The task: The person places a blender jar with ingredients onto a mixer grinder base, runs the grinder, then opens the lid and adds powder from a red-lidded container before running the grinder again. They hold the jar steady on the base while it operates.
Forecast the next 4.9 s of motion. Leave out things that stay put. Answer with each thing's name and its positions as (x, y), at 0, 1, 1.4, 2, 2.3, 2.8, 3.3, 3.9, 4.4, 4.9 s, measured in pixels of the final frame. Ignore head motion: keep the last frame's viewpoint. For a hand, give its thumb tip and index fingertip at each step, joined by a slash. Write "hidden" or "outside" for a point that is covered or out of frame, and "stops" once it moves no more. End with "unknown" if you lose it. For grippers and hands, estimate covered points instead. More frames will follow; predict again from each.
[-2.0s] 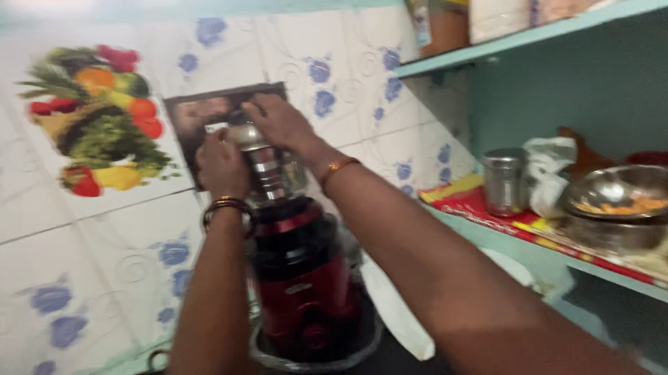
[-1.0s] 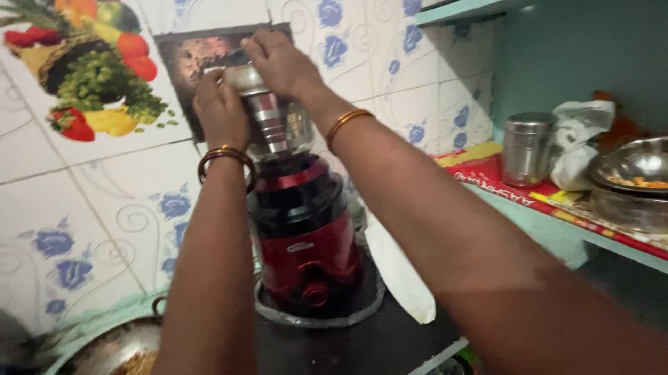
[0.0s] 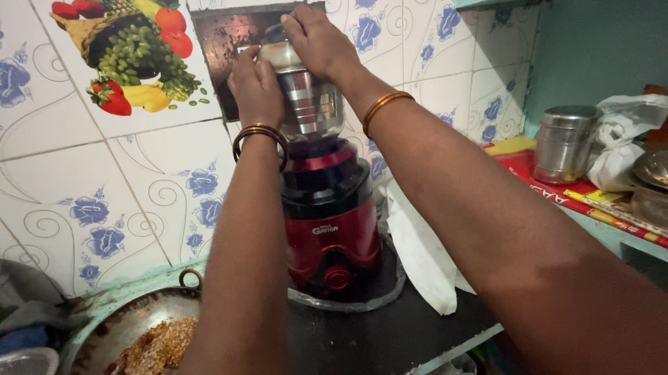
right hand: (286, 21)/(293, 24) (285, 18)/(293, 23) (287, 20)/(292, 24) (287, 21)/(293, 24) (287, 21)/(293, 27) (287, 21)/(293, 24) (287, 21)/(293, 23) (301, 80)/(306, 37) (322, 288)/(358, 285) (320, 288)/(357, 276)

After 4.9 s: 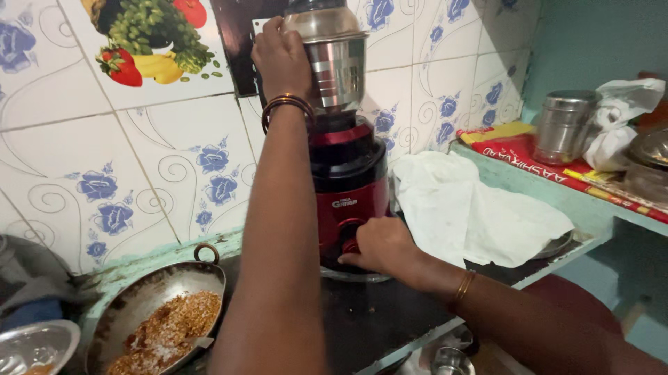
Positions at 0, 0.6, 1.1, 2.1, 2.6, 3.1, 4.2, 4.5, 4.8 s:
clear plastic container of white powder: hidden hidden outside outside outside outside (347, 338) (349, 331) (347, 330)
round red container lid: hidden hidden hidden outside outside outside (352, 284) (354, 267) (354, 257)
left hand: (290, 35)/(279, 21) (301, 36)/(286, 24) (298, 38)/(283, 22) (284, 27)/(284, 13) (285, 28)/(283, 15) (284, 34)/(281, 21) (355, 305)/(361, 245) (373, 282)/(354, 235) (388, 254)/(334, 243)
right hand: (343, 261)/(377, 250) (348, 260)/(353, 258) (356, 261)/(359, 262) outside outside outside (354, 326)/(343, 231) (360, 315)/(341, 234) (345, 329)/(348, 236)

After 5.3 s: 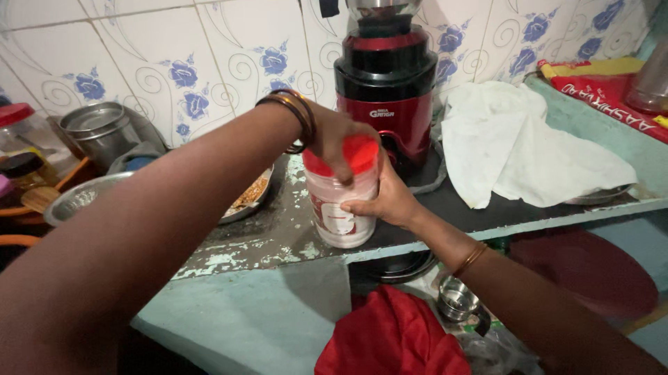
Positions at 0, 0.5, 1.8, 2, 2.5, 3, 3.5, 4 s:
clear plastic container of white powder: (343, 204) (346, 206) (346, 206) (346, 206) (346, 206) (348, 211) (341, 195) (301, 138)
round red container lid: (341, 154) (295, 126) (352, 151) (357, 154) (352, 155) (342, 159) (336, 153) (298, 107)
left hand: (343, 190)/(378, 139) (329, 115)/(323, 107) (373, 178)/(356, 135) (350, 196)/(384, 151) (365, 184)/(354, 162) (353, 182)/(339, 162) (364, 221)/(297, 181) (314, 158)/(278, 147)
right hand: (349, 209)/(363, 140) (366, 171)/(358, 170) (409, 130)/(404, 130) (398, 138)/(393, 139) (393, 156)/(388, 157) (390, 211)/(385, 212) (381, 213)/(377, 214) (389, 206)/(387, 209)

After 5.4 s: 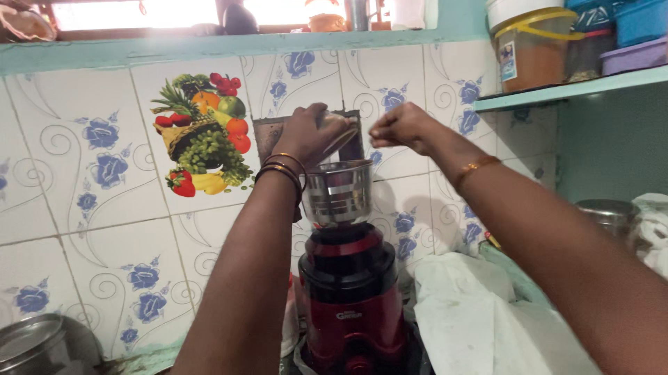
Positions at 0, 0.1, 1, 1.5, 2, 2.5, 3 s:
domed blender jar lid with black cap: (332, 131) (328, 130) (337, 152) (327, 150) stops
left hand: (351, 127)/(324, 109) (344, 118)/(316, 103) (353, 169)/(339, 133) (320, 137)/(317, 128) (301, 147)/(303, 131) (296, 155)/(297, 139) (294, 156)/(297, 146)
right hand: (374, 133)/(371, 136) (356, 134)/(354, 138) (368, 125)/(367, 125) (327, 125)/(323, 127) (316, 117)/(325, 117) (311, 122)/(316, 129) (311, 124)/(317, 130)

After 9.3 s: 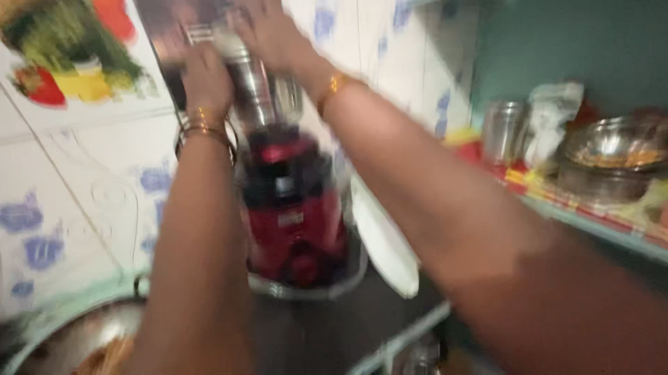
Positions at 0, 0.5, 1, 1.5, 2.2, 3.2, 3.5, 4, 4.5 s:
left hand: (207, 45)/(204, 42) (217, 56)/(215, 46) (204, 48)/(206, 40) (191, 53)/(200, 49) (198, 45)/(208, 42) (203, 63)/(208, 57) (208, 61)/(209, 49) (211, 50)/(212, 50) (213, 62)/(215, 53)
right hand: (233, 23)/(234, 1) (239, 27)/(242, 3) (235, 20)/outside (234, 29)/outside (239, 28)/outside (221, 3)/outside (218, 2)/(225, 4) (219, 7)/(232, 9) (222, 2)/(232, 8)

